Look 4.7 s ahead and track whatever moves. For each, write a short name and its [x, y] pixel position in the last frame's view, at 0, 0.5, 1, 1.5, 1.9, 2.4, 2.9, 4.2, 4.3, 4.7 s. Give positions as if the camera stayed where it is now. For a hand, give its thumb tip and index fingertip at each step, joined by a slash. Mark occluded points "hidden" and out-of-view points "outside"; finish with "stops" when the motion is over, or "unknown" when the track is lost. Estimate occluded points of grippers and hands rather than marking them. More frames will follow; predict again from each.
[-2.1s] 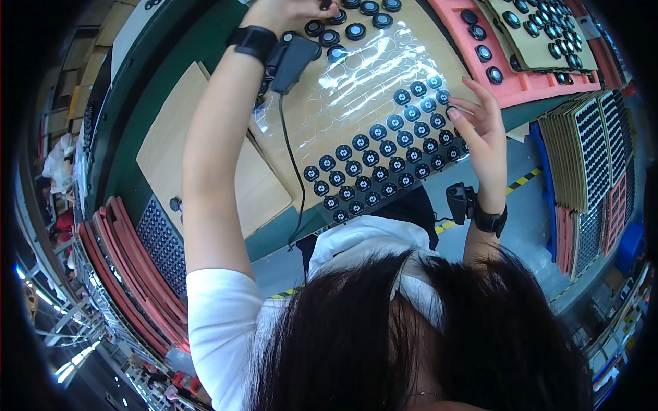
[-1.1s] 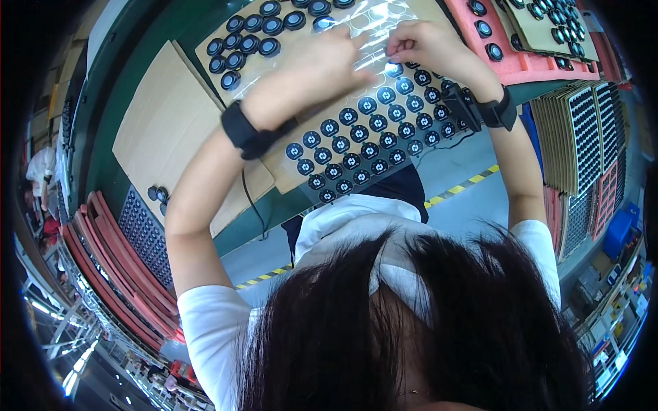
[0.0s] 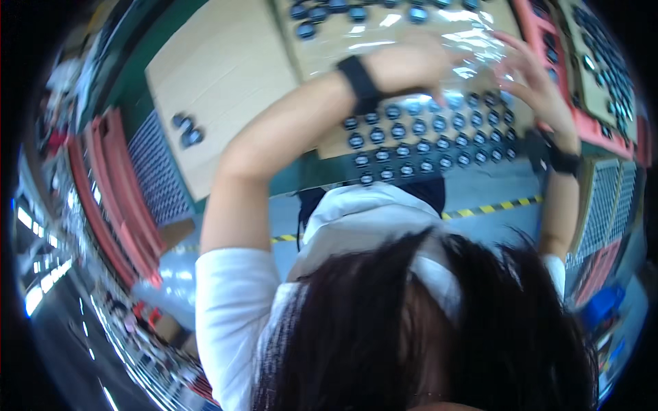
round black plastic cap: [179, 120] [185, 107] [190, 96] [273, 101] [290, 109] [289, 104] [279, 98] [334, 14] stops
round black logo sticker: [491, 76] [476, 78] [405, 72] [306, 91] [303, 105] [287, 109] [279, 98] hidden hidden hidden
left hand: [438, 99]/[479, 60] [207, 88]/[196, 77] [199, 95]/[183, 94] [283, 117]/[281, 75] [305, 129]/[290, 72] [302, 127]/[290, 69] [294, 125]/[281, 61] [334, 36]/[343, 20] [331, 48]/[345, 28] [372, 81]/[351, 35]
right hand: [500, 82]/[492, 46] [491, 77]/[495, 17] [422, 71]/outside [305, 73]/outside [296, 95]/[318, 14] [268, 96]/[303, 2] [268, 103]/outside [455, 79]/[499, 28] stops

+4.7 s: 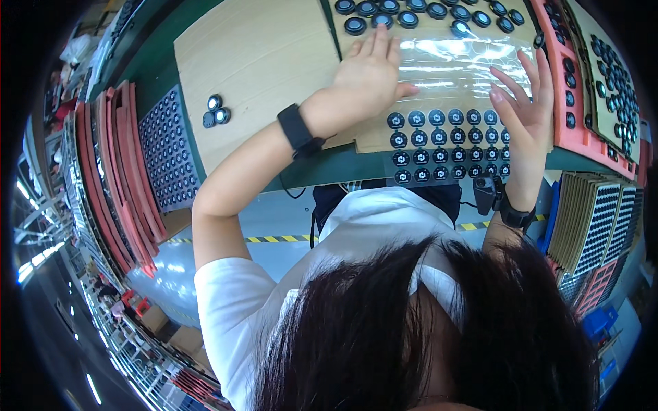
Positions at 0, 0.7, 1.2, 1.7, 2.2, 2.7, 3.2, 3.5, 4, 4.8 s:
round black plastic cap: [215, 102] [217, 100] [392, 103] [395, 106] [421, 30] [446, 68] [439, 50] [434, 23] [440, 20] [440, 20]
round black plastic cap: [222, 115] [222, 115] [222, 115] [222, 115] [222, 115] [222, 115] [222, 115] [222, 115] [224, 108] [229, 95]
round black logo sticker: hidden hidden [455, 93] [405, 111] [514, 75] [539, 113] [525, 110] [522, 112] [512, 103] [494, 93]
left hand: [411, 85]/[395, 38] [228, 94]/[214, 91] [375, 94]/[404, 73] [394, 129]/[376, 74] [423, 38]/[427, 16] [454, 112]/[453, 64] [448, 116]/[448, 68] [459, 82]/[441, 28] [274, 97]/[261, 73] [228, 99]/[223, 90]
right hand: [494, 93]/[536, 52] [467, 90]/[477, 47] [464, 90]/[465, 78] [418, 91]/[440, 109] [527, 80]/[521, 81] [549, 116]/[547, 123] [535, 112]/[535, 118] [531, 116]/[531, 120] [524, 101]/[524, 110] [501, 87]/[489, 83]

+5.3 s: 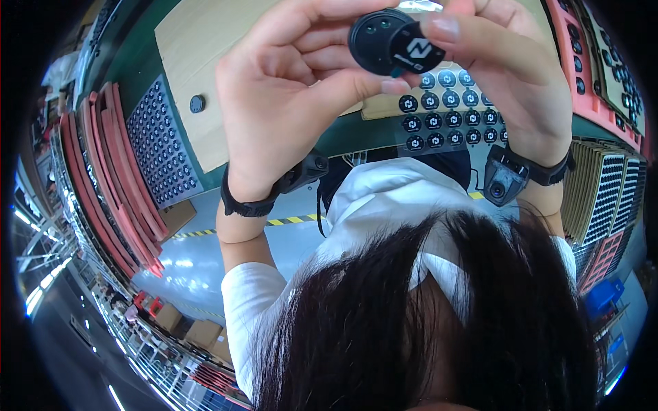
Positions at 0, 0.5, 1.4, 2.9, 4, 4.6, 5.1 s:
clear sheet of round stickers: [447, 74] [447, 74] [447, 74] [459, 67] [450, 73] stops
round black plastic cap: [380, 42] [402, 40] [496, 53] hidden hidden hidden hidden
round black plastic cap: [197, 104] [197, 104] [197, 104] [197, 104] [203, 97] [357, 82] [410, 59]
round black logo sticker: [416, 48] [421, 41] [493, 55] hidden hidden hidden hidden
round black logo sticker: hidden hidden hidden [536, 70] [548, 100] [514, 67] [436, 63]
left hand: [394, 76]/[368, 6] [405, 80]/[382, 1] [468, 55]/[504, 44] [513, 81]/[520, 40] [208, 105]/[196, 94] [323, 63]/[382, 47] [411, 84]/[390, 22]
right hand: [443, 23]/[453, 35] [429, 7]/[443, 32] [517, 61]/[541, 8] [533, 78]/[537, 62] [545, 106]/[553, 101] [530, 67]/[533, 67] [448, 40]/[452, 57]

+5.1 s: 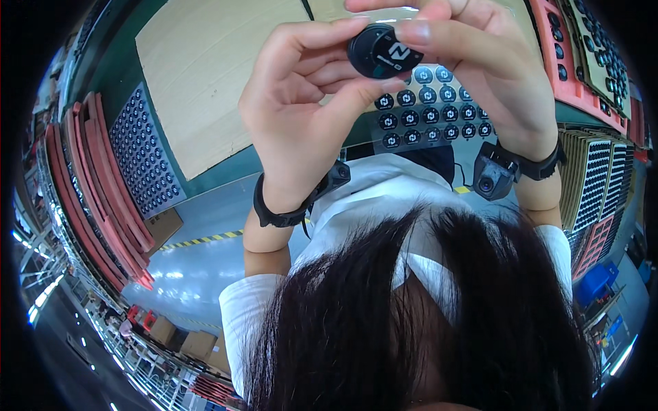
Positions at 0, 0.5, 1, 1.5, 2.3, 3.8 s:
round black plastic cap: [375, 51] [372, 41] [379, 44] [364, 36] [339, 30] outside
round black logo sticker: [398, 50] [381, 41] [386, 46] [371, 38] [341, 31] hidden
left hand: [379, 77]/[352, 17] [387, 68]/[334, 29] [374, 60]/[308, 33] [372, 51]/[289, 23] [329, 28]/[251, 32] unknown
right hand: [408, 26]/[414, 43] [399, 14]/[395, 33] [399, 12]/[382, 33] [374, 6]/[370, 21] [359, 5]/[358, 2] outside

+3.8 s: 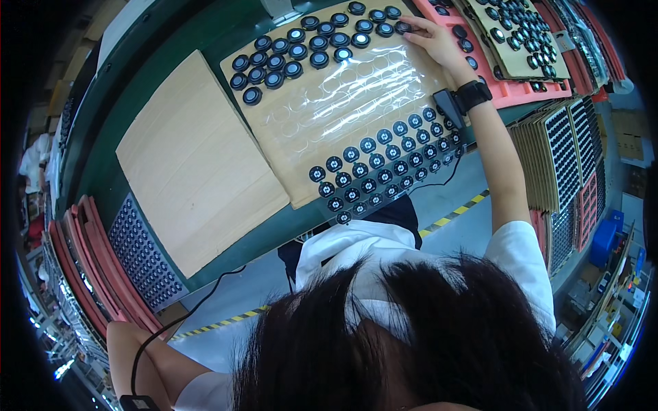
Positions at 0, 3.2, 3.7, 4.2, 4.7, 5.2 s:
plain cardboard sheet: [197, 162] [197, 162] [197, 162] [197, 162] [197, 162] [161, 192]

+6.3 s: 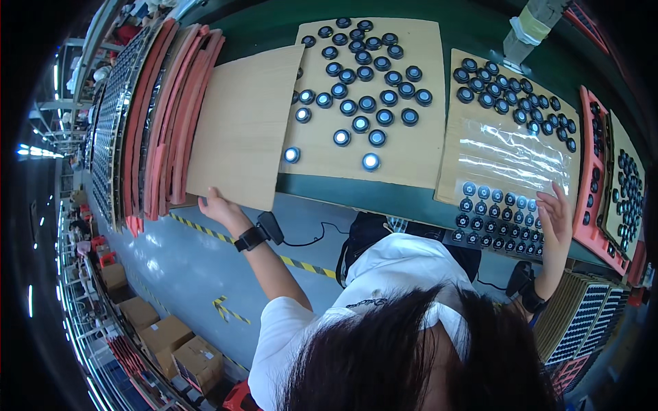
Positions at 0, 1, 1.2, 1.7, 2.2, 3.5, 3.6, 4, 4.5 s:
plain cardboard sheet: [242, 125] [227, 115] [143, 111] [170, 103] [199, 93] stops
clear sheet of round stickers: [510, 185] [510, 185] [510, 185] [510, 185] [510, 185] [503, 211] [488, 212] [487, 204] [492, 191]
left hand: [209, 187]/[207, 183] [200, 204]/[190, 181] [174, 180]/[161, 174] [181, 169]/[170, 176] [386, 165]/[386, 153] [439, 195]/[447, 191] [438, 199]/[443, 195] [435, 188]/[437, 185] [442, 185]/[433, 184]
right hand: [541, 210]/[550, 184] [522, 208]/[530, 178] [518, 209]/[525, 180] [535, 219]/[540, 195] [561, 236]/[570, 228] [554, 249]/[557, 237] [539, 238]/[539, 229] [535, 225]/[535, 219] [530, 211]/[541, 212]

